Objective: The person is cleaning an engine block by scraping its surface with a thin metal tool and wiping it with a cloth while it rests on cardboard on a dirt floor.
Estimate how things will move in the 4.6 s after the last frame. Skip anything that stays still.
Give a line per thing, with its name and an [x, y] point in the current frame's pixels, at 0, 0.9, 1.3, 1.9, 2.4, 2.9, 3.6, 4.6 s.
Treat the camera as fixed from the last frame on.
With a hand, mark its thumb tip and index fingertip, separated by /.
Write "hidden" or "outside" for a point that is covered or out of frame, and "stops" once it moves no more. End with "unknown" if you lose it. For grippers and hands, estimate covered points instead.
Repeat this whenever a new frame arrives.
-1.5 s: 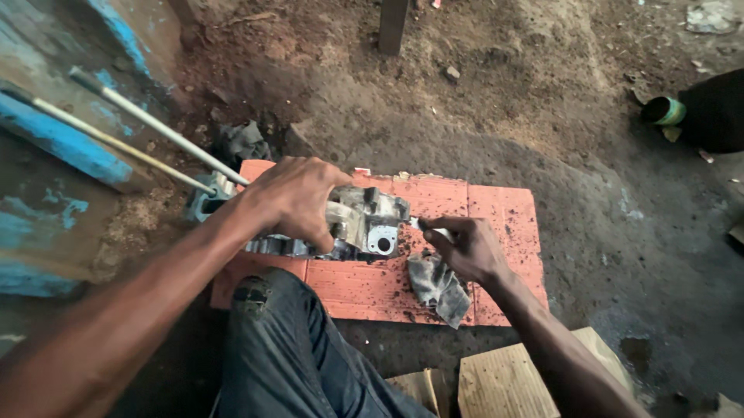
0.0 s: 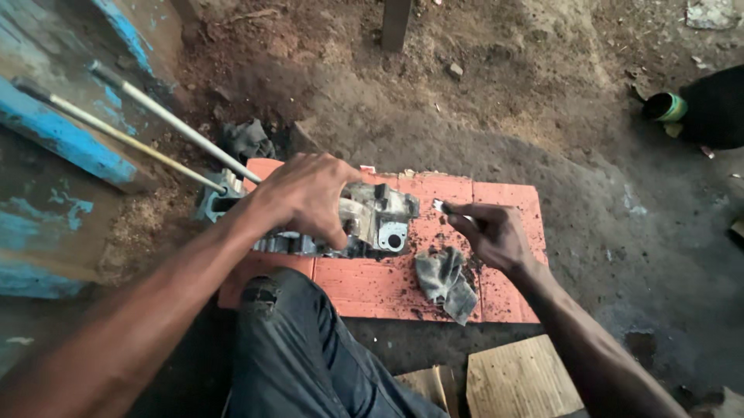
thin metal scraper: [441, 206] [417, 208] [417, 204] [410, 204] [416, 199] [415, 196] [412, 243] [420, 242]
left hand: [325, 238]/[353, 177] [329, 235]/[352, 173] [334, 236]/[354, 178] [330, 231]/[348, 172] [348, 231]/[354, 183] [347, 233]/[353, 187] [341, 234]/[356, 170] [337, 234]/[356, 170]
right hand: [439, 212]/[435, 199] [428, 223]/[424, 211] [426, 213]/[418, 203] [412, 210]/[419, 204] [419, 208]/[420, 207] [420, 202]/[424, 205] [421, 254]/[425, 246] [426, 252]/[426, 241]

